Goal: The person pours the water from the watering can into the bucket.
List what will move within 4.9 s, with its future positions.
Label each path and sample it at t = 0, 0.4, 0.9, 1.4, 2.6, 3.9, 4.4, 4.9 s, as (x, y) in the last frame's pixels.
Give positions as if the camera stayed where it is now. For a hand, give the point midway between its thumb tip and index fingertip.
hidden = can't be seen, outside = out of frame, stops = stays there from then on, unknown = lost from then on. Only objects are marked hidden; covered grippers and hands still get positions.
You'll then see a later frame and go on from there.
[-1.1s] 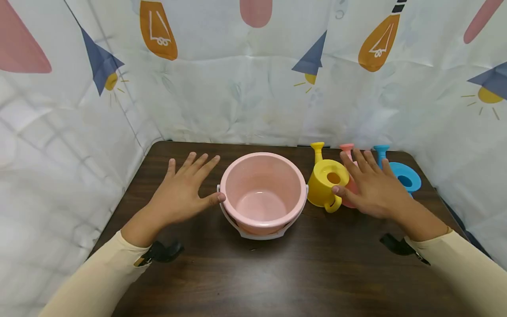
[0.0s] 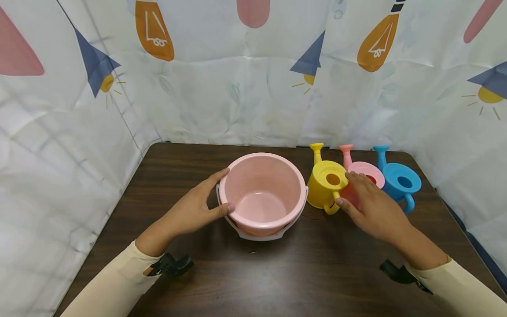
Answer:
yellow watering can: (326, 184) (326, 184) (326, 184) (326, 184) (327, 185) (329, 177) (333, 173) (335, 172)
right hand: (336, 188) (337, 194) (332, 201) (329, 204) (329, 208) (346, 193) (355, 186) (364, 180)

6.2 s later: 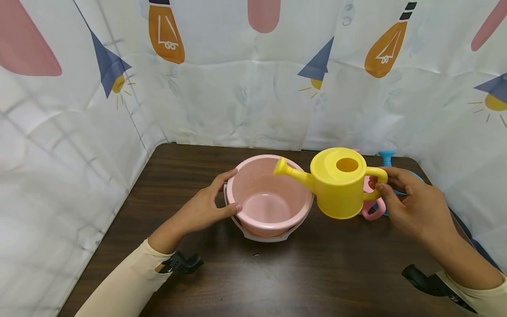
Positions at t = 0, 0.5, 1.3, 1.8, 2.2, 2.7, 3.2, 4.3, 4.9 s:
yellow watering can: (339, 183) (335, 182) (331, 179) (329, 178) (328, 178) stops
right hand: (375, 179) (370, 175) (358, 168) (357, 165) (353, 165) (352, 162) (350, 158) stops

